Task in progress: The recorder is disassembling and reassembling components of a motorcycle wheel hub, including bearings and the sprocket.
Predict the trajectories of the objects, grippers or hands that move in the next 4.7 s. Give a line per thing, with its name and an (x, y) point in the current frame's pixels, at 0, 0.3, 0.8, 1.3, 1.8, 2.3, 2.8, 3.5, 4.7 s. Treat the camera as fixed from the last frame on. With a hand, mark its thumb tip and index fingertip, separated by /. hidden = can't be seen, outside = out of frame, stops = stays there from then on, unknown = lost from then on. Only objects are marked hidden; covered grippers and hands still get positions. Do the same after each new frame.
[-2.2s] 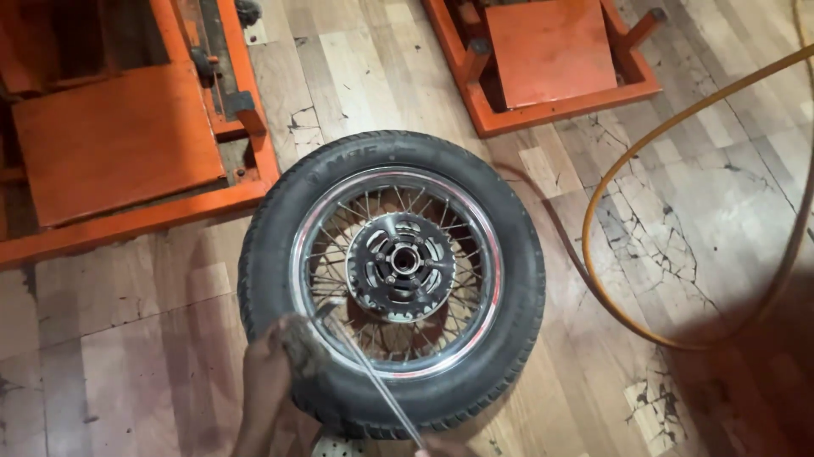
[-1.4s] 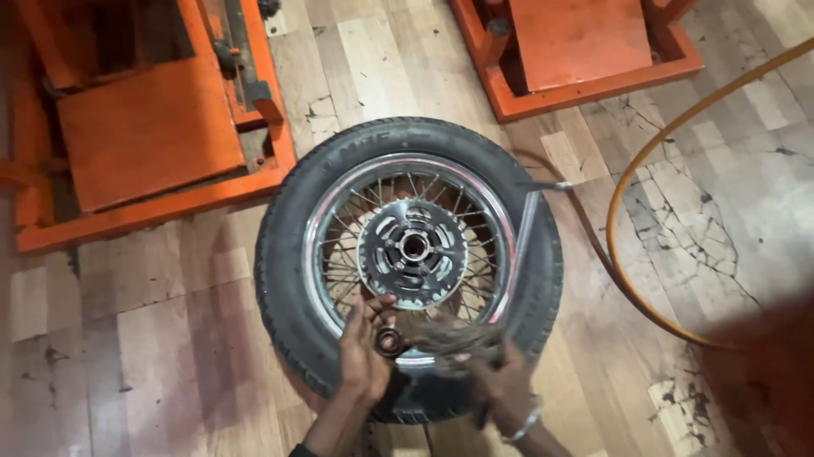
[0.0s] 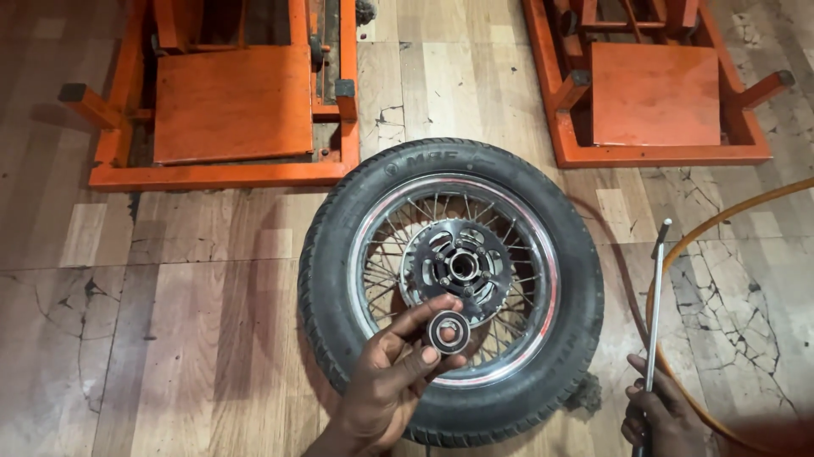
T-handle socket wrench: (654, 324) (654, 327) (644, 334) (621, 347) (616, 348) (602, 347) (588, 346) (543, 345) (529, 334)
round ball bearing: (448, 333) (454, 347) (435, 312) (468, 281) (476, 268) (474, 267) (472, 269) stops
left hand: (436, 347)/(447, 301) (439, 359)/(453, 310) (429, 332)/(431, 286) (470, 289)/(475, 270) (473, 260)/(475, 249) (477, 289)/(473, 255) (474, 282)/(473, 253) (471, 280)/(464, 252) (452, 293)/(460, 270)
right hand: (633, 398)/(631, 365) (635, 396)/(633, 361) (628, 396)/(627, 362) (612, 396)/(606, 367) (606, 397)/(602, 368) (597, 396)/(593, 366) (586, 394)/(580, 366) (562, 420)/(566, 376) (540, 392)/(541, 349)

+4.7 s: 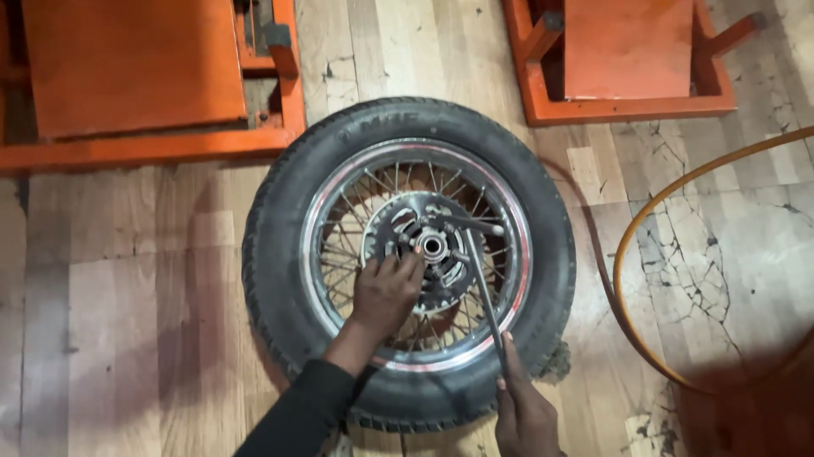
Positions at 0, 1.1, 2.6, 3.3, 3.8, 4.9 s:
T-handle socket wrench: (491, 317) (493, 308) (476, 308) (498, 319) (477, 318) (500, 323)
left hand: (410, 274)/(418, 248) (409, 278)/(413, 263) (408, 284)/(413, 270) (405, 277)/(413, 265) (403, 278)/(412, 265) (400, 278)/(414, 255)
right hand: (500, 376)/(503, 335) (498, 377)/(501, 332) (498, 382)/(502, 339) (513, 403)/(514, 359) (499, 387)/(503, 346) (508, 387)/(511, 345)

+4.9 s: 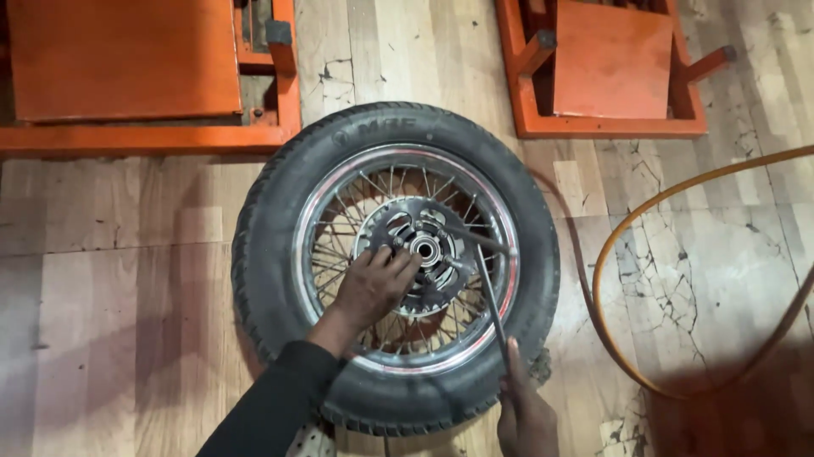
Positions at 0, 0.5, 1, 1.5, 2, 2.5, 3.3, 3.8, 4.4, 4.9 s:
T-handle socket wrench: (497, 324) (476, 317) (476, 308) (568, 332) (515, 322) (482, 314) (471, 323) (584, 374) (554, 359) (571, 359)
right hand: (504, 387)/(509, 345) (502, 395)/(507, 351) (502, 388)/(508, 348) (509, 392)/(508, 349) (509, 396)/(514, 358) (509, 393)/(515, 355) (487, 393)/(493, 353) (507, 406)/(511, 369) (493, 396)/(492, 355) (506, 394)/(504, 355)

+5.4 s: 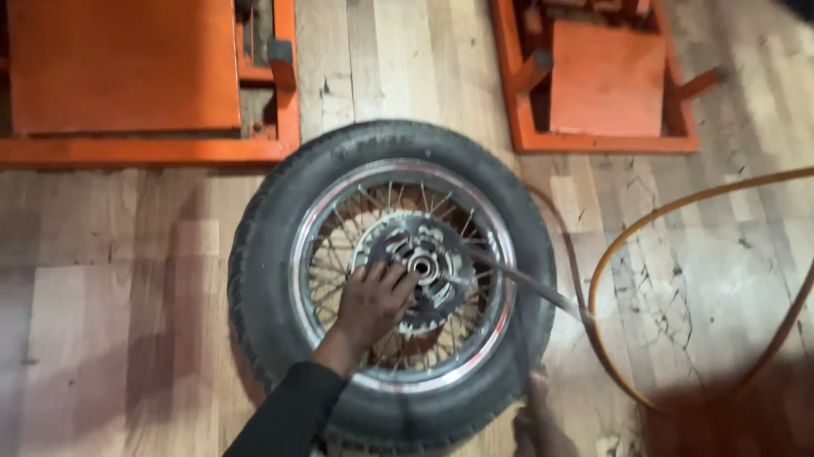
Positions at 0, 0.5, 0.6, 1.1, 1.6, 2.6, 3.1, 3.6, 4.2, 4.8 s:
T-handle socket wrench: (524, 349) (477, 348) (476, 334) (500, 348) (478, 339) (479, 334) (580, 356) (569, 310) (548, 370) (548, 370)
left hand: (410, 297)/(415, 273) (411, 300)/(416, 277) (412, 299)/(416, 276) (410, 296)/(415, 274) (410, 298)/(415, 275) (411, 290)/(415, 269) (414, 289)/(415, 263) (431, 291)/(394, 234) (402, 267)/(372, 231) (368, 252)/(365, 252)
right hand: (503, 417)/(502, 378) (502, 409)/(503, 370) (500, 407)/(498, 368) (510, 412)/(511, 375) (502, 415)/(501, 377) (494, 403)/(497, 365) (550, 374)/(545, 361) (563, 334)/(557, 318) (542, 355)/(547, 351) (464, 273)/(450, 277)

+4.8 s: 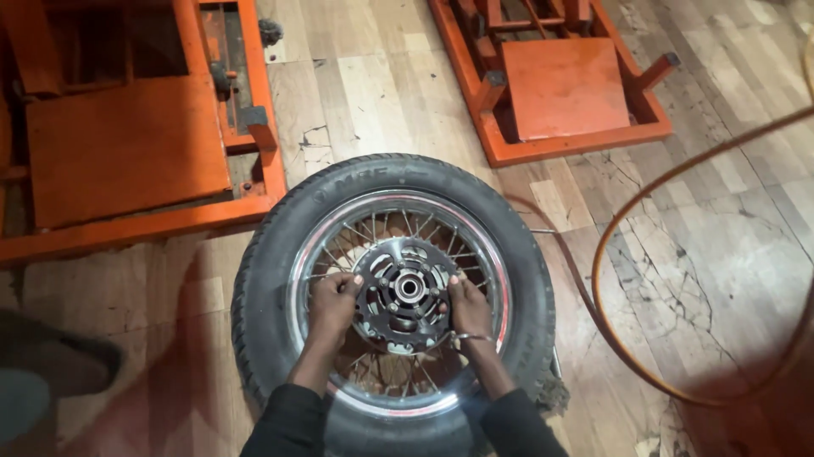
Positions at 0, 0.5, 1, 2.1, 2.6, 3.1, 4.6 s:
round ball bearing: (410, 288) (410, 273) (422, 246) hidden hidden hidden hidden
sprocket with hub carrier: (404, 294) (405, 279) (413, 254) hidden hidden hidden hidden
left hand: (362, 277)/(359, 279) (361, 269)/(358, 271) (366, 256)/(364, 260) unknown
right hand: (456, 275)/(445, 284) (460, 261)/(445, 281) (476, 241)/(459, 264) unknown

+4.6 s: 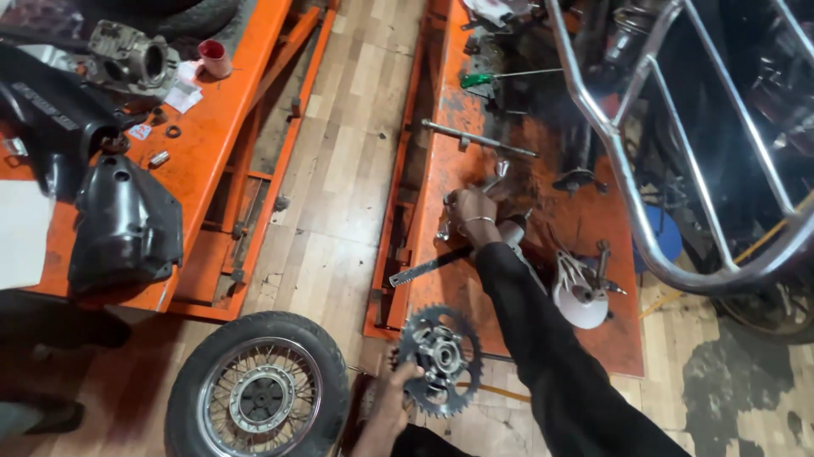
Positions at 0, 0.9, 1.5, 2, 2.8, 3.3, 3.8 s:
round ball bearing: (445, 357) (435, 240) hidden hidden hidden hidden hidden
sprocket with hub carrier: (440, 359) (430, 239) (459, 234) (468, 225) (456, 247) (442, 253) (445, 253)
small dark seal ring: (450, 201) (472, 199) (486, 198) (491, 199) (473, 220) (463, 231) (463, 230)
left hand: (418, 369)/(411, 346) (420, 222)/(427, 225) (438, 223)/(431, 229) (458, 221)/(480, 226) (458, 240)/(467, 245) (448, 249)/(455, 246) (450, 245)/(459, 241)
right hand: (449, 206)/(451, 204) (487, 187)/(488, 192) (454, 228)/(481, 240) (455, 229)/(490, 234) (455, 264)/(470, 266) (454, 257)/(456, 260) (446, 258)/(453, 275)

